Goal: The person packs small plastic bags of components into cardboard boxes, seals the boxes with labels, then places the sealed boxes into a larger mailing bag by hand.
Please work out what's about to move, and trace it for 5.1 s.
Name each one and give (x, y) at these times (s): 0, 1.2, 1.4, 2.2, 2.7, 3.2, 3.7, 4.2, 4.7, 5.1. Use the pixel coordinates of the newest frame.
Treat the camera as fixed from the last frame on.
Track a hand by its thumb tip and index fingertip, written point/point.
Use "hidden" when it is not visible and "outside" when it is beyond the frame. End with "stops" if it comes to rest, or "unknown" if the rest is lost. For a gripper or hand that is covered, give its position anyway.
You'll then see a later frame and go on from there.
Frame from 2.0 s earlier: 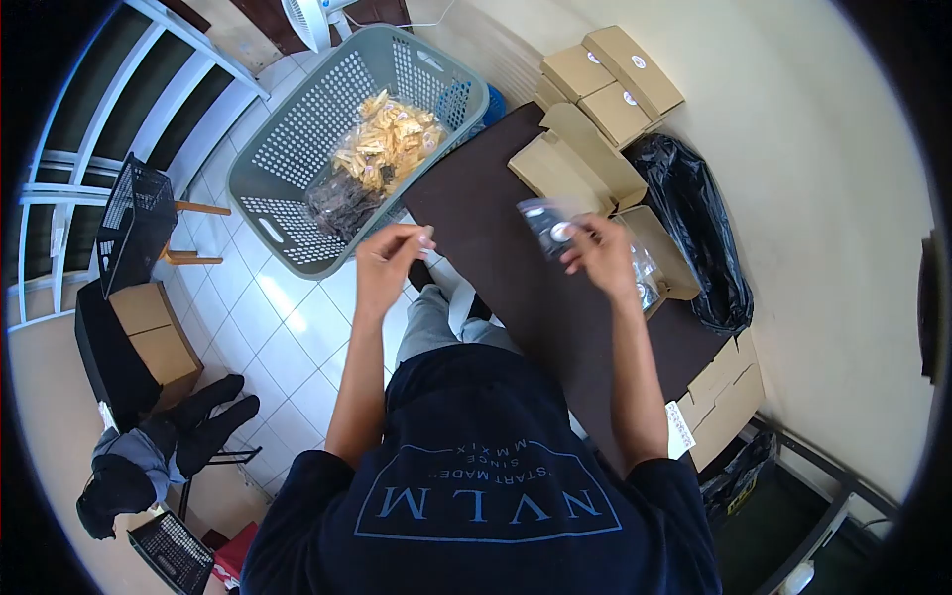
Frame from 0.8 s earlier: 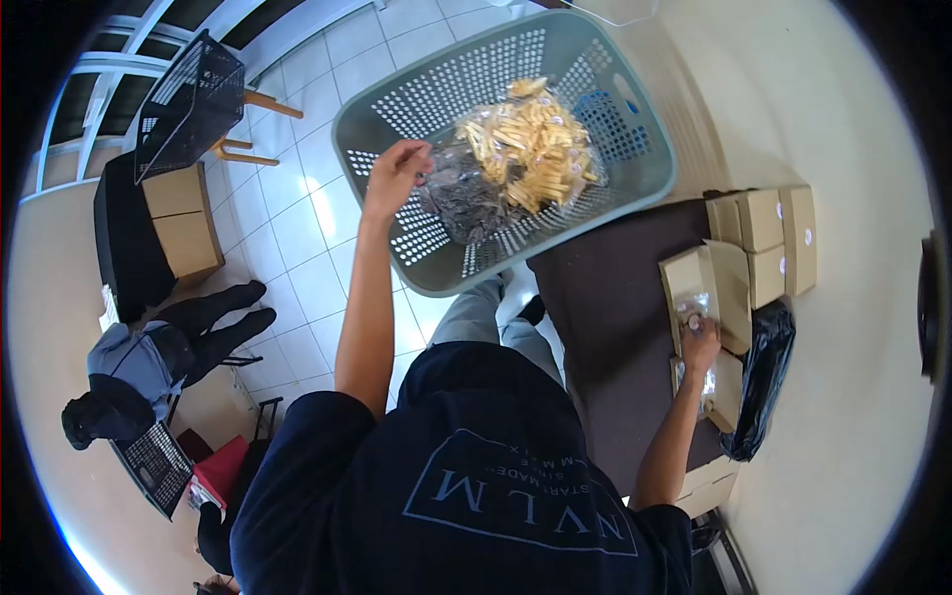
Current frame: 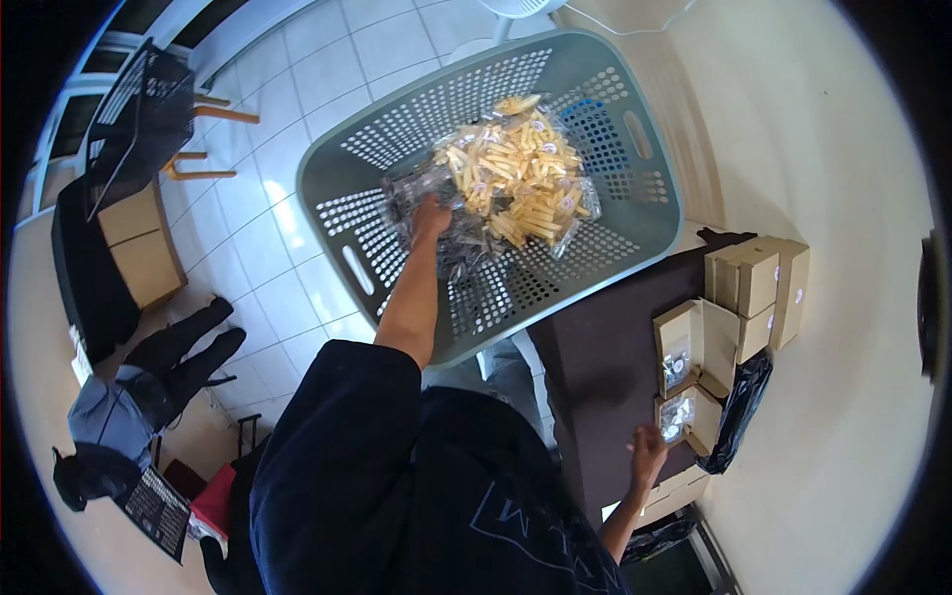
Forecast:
small zip bag of dark components: hidden (646, 425) (660, 464) (664, 492) (663, 498) (664, 500) (662, 498) (658, 498) (655, 491) (638, 495)
left hand: (449, 205)/(438, 204) (623, 459)/(624, 455) (650, 463)/(654, 447) (652, 496)/(663, 485) (667, 492)/(672, 485) (669, 491)/(673, 483) (668, 490)/(671, 483) (664, 493)/(670, 486) (663, 479)/(661, 476) (645, 483)/(643, 483)
right hand: (640, 430)/(644, 425) (647, 423)/(649, 409) (667, 472)/(671, 461) (669, 495)/(677, 486) (668, 499)/(675, 494) (665, 507)/(681, 496) (657, 507)/(677, 494) (659, 500)/(667, 494) (657, 496)/(663, 490) (639, 500)/(645, 491)

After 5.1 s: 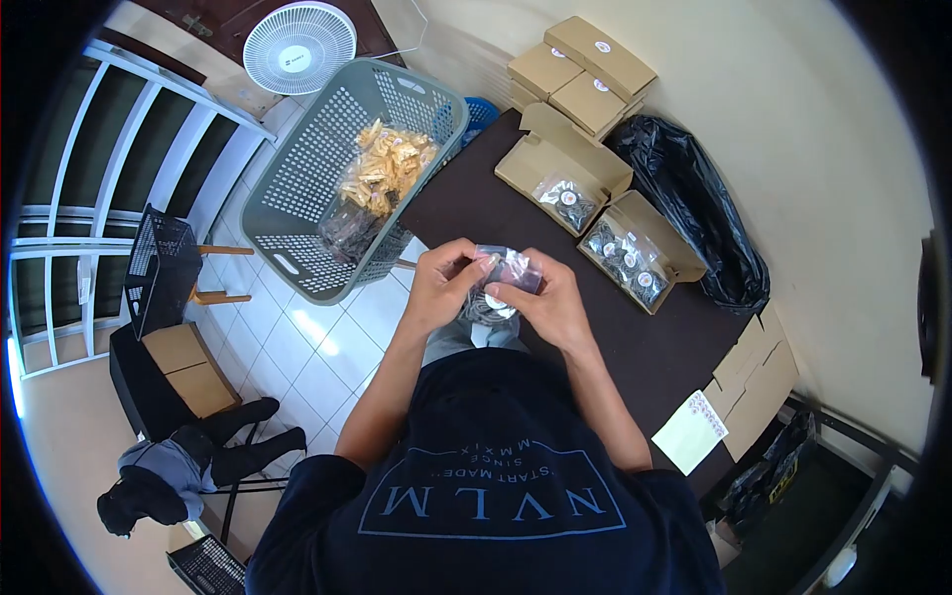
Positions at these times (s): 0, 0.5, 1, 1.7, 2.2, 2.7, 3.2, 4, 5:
small zip bag of dark components: (498, 287) (495, 306) (472, 309) (461, 277) (546, 195) (535, 171) stops
left hand: (488, 264)/(489, 266) (495, 286)/(492, 294) (477, 275)/(473, 287) (449, 247)/(446, 260) (374, 223)/(373, 205) (316, 228)/(319, 221) (337, 224)/(335, 223) (347, 253)/(346, 257) (417, 237)/(409, 221)
right hand: (494, 288)/(505, 278) (508, 298)/(509, 294) (484, 291)/(497, 292) (504, 302)/(519, 278) (556, 188)/(553, 188) (543, 170)/(557, 167) (533, 174)/(543, 169) (504, 203)/(513, 205) (443, 214)/(449, 202)

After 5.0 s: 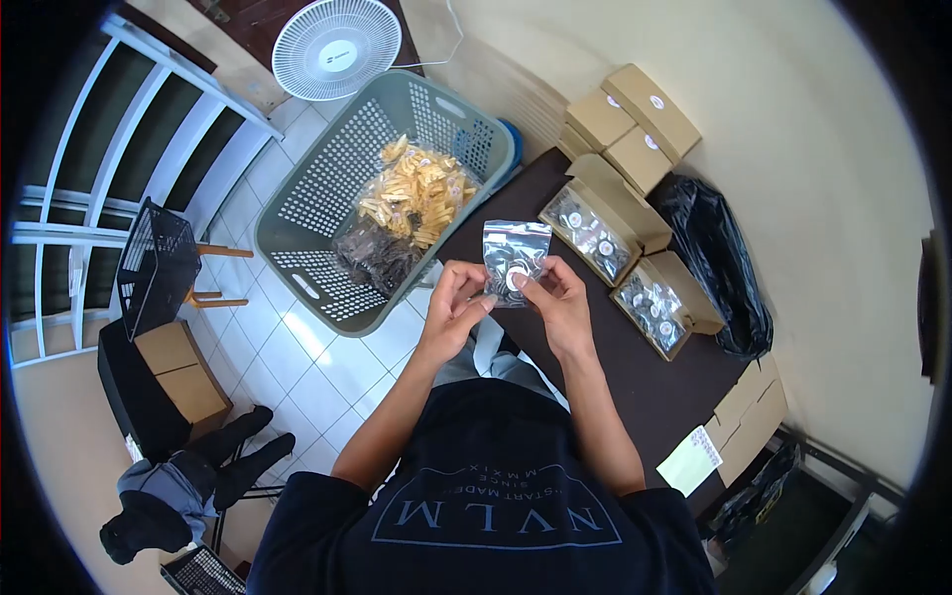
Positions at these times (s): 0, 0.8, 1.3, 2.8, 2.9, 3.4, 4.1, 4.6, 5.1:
small zip bag of dark components: (515, 265) (556, 344) (568, 345) (555, 384) (552, 379) (525, 308) (603, 231) stops
left hand: (490, 299)/(482, 282) (543, 356)/(549, 333) (555, 362)/(560, 331) (557, 352)/(555, 358) (553, 343)/(550, 351) (501, 277)/(507, 281) (558, 211)/(555, 198) (556, 217)/(555, 202) (666, 272)/(665, 249)
right hand: (518, 279)/(522, 265) (568, 357)/(562, 344) (571, 350)/(566, 337) (569, 367)/(572, 362) (574, 366)/(575, 362) (613, 346)/(616, 341) (595, 239)/(605, 243) (594, 246)/(610, 253) (717, 328)/(720, 340)

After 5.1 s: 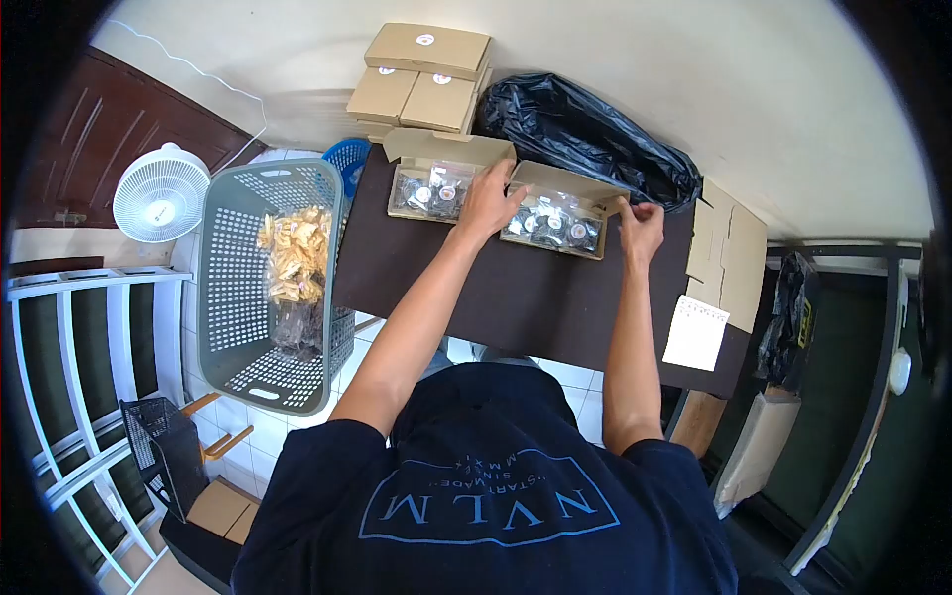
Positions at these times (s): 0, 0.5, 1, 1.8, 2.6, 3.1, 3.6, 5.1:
brown cardboard mailer box: (559, 216) (560, 219) (557, 223) (550, 225) (536, 246) (537, 246) (535, 246) (547, 255)
left hand: (525, 185)/(512, 164) (523, 177)/(514, 173) (518, 195)/(518, 186) (512, 243)/(516, 216) (524, 280)/(485, 253) (525, 273)/(486, 246) (524, 270)/(488, 245) (513, 259)/(491, 245)
right hand: (625, 200)/(637, 209) (619, 214)/(627, 199) (618, 221)/(616, 206) (570, 258)/(579, 229) (546, 279)/(564, 245) (545, 281)/(563, 247) (545, 283)/(561, 248) (587, 264)/(594, 256)

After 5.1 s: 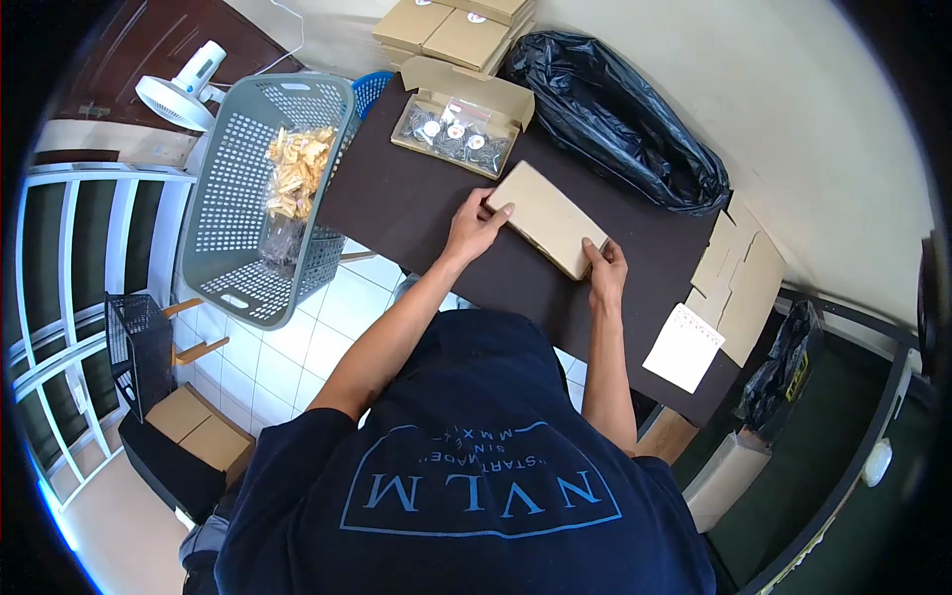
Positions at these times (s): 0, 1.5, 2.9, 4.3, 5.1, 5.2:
brown cardboard mailer box: (547, 220) (539, 240) stops
left hand: (508, 213)/(490, 194) (493, 241)/(487, 206) (493, 247)/(490, 209) (521, 254)/(537, 231) stops
right hand: (586, 239)/(597, 235) (685, 330)/(692, 329) (680, 333)/(679, 334) (550, 233)/(547, 236) (545, 234)/(558, 238) (546, 237)/(558, 239)

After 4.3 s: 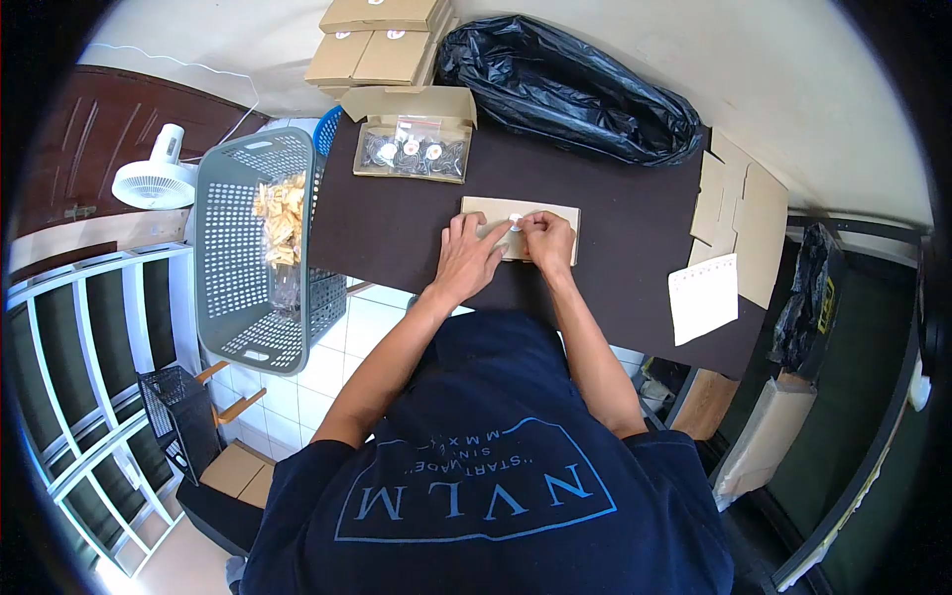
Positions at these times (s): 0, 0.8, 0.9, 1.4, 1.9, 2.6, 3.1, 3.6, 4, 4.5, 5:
small zip bag of dark components: (440, 155) (440, 155) (440, 155) (440, 155) (440, 155) (440, 155) (440, 155) (440, 155) (440, 155) (460, 198) (467, 223)
small zip bag of dark components: (382, 150) (382, 150) (382, 150) (382, 150) (382, 150) (382, 150) (382, 150) (382, 150) (382, 150) (403, 218) (410, 244)
small zip bag of dark components: (412, 144) (412, 144) (412, 144) (412, 144) (412, 144) (412, 144) (412, 144) (412, 144) (412, 144) (430, 201) (439, 238)
brown cardboard mailer box: (519, 231) (519, 231) (519, 231) (519, 231) (519, 231) (507, 229) (374, 70) (344, 49) (353, 51) stops
brown cardboard mailer box: (414, 138) (414, 138) (414, 138) (414, 138) (414, 138) (414, 138) (414, 138) (414, 138) (412, 139) (426, 197) (429, 218)
round white sticker: (516, 222) (516, 221) (518, 222) (516, 222) (516, 222) (513, 222) (384, 54) (348, 39) stops
left hand: (501, 251)/(510, 223) (504, 245)/(510, 215) (504, 248)/(511, 217) (506, 257)/(512, 226) (506, 254)/(512, 225) (441, 216)/(440, 204) (388, 233)/(392, 227) (345, 151)/(336, 144) (365, 120)/(364, 117) (365, 201)/(363, 202) (386, 242)/(371, 220)
right hand: (527, 221)/(525, 225) (522, 224)/(536, 224) (525, 226)/(537, 225) (587, 188)/(591, 203) (541, 220)/(547, 210) (533, 259)/(524, 214) (398, 100)/(398, 51) (355, 67)/(354, 30) (466, 135)/(476, 143) (467, 155)/(480, 160) (473, 206)/(466, 174)

